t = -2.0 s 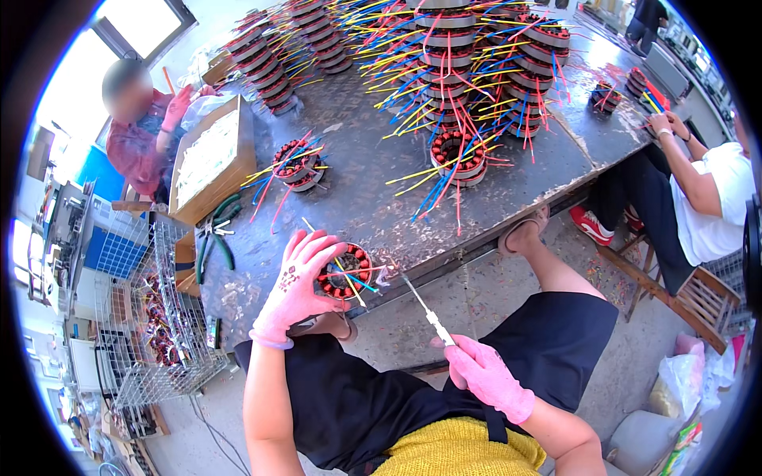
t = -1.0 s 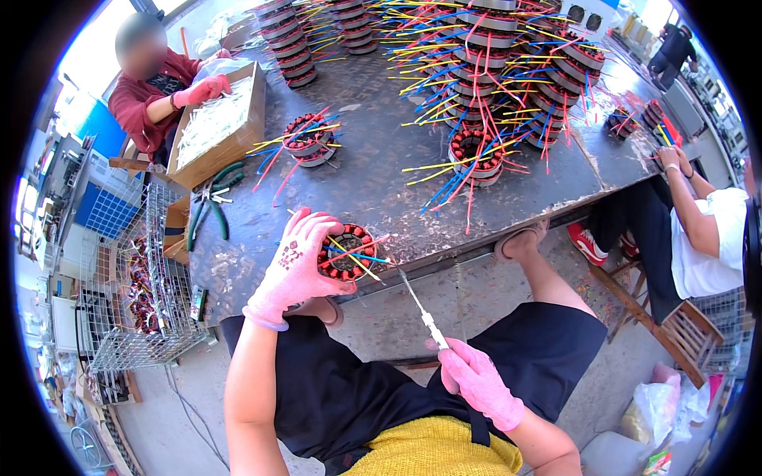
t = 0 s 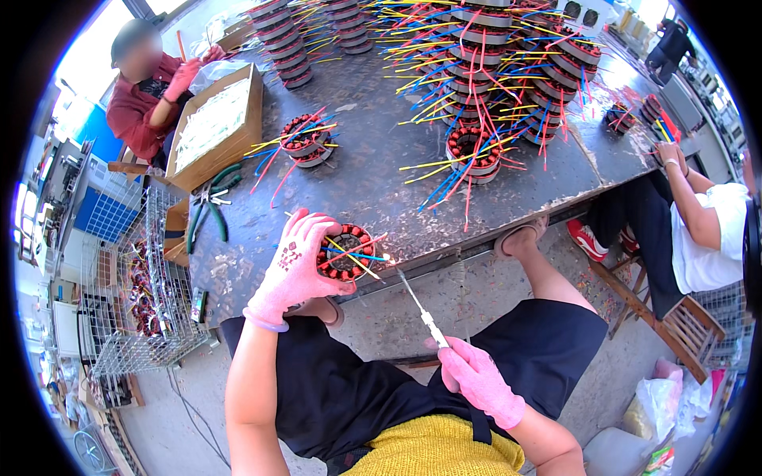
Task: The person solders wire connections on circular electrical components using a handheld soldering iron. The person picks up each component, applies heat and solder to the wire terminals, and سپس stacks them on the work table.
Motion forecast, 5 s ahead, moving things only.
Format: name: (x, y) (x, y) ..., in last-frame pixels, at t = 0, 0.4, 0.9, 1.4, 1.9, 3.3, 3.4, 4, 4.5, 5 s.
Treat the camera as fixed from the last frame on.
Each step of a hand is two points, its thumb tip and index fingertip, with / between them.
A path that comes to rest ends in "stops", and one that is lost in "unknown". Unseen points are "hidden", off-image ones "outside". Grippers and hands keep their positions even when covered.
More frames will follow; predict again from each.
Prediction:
white-handled soldering torch: (432, 326) (431, 326) (431, 326) (431, 327) (430, 327) (499, 301) (501, 299) (497, 298) (511, 298) (516, 312)
ring stator with colored wires: (343, 252) (343, 252) (342, 253) (343, 253) (341, 252) (274, 131) (283, 127) (299, 131) stops
left hand: (346, 288)/(337, 230) (346, 287)/(338, 230) (345, 286)/(338, 231) (348, 287)/(338, 231) (347, 286)/(338, 230) (290, 154)/(266, 113) (296, 148)/(276, 109) (310, 144)/(292, 113) (298, 135)/(217, 87) unknown
right hand: (441, 353)/(426, 345) (441, 352)/(425, 344) (440, 353)/(425, 345) (441, 353)/(426, 347) (440, 353)/(425, 347) (507, 331)/(500, 351) (508, 328)/(500, 348) (506, 327)/(498, 345) (518, 330)/(500, 324) (527, 341)/(501, 335)

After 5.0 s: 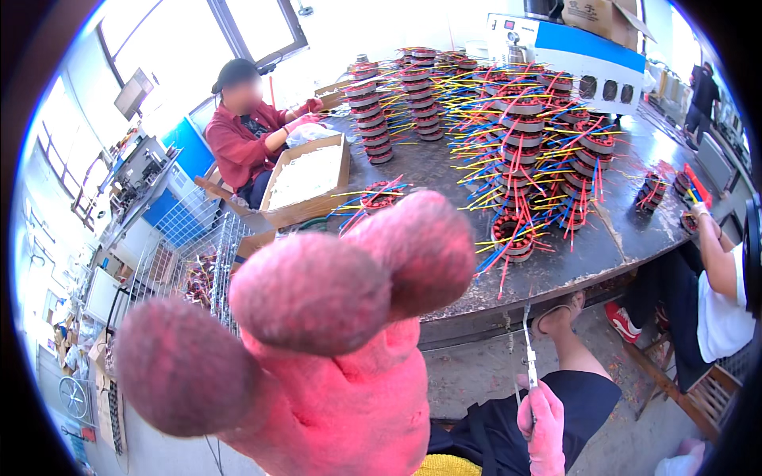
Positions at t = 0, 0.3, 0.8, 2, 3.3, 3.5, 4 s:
white-handled soldering torch: (531, 364) (533, 365) (547, 359) (550, 361) (498, 360) (495, 360) (479, 372)
ring stator with colored wires: (513, 233) (513, 233) (515, 237) (481, 237) (394, 295) stops
left hand: (458, 425)/(239, 202) (459, 471)/(261, 355) (523, 266)/(505, 225) (493, 266)/(471, 218) (390, 218)/(377, 176) (391, 219)/(378, 176) (396, 316)/(388, 260)
right hand: (536, 387)/(517, 384) (535, 389)/(518, 382) (549, 384)/(533, 375) (550, 387)/(534, 379) (501, 385)/(488, 378) (499, 385)/(486, 376) (484, 394)/(471, 390)

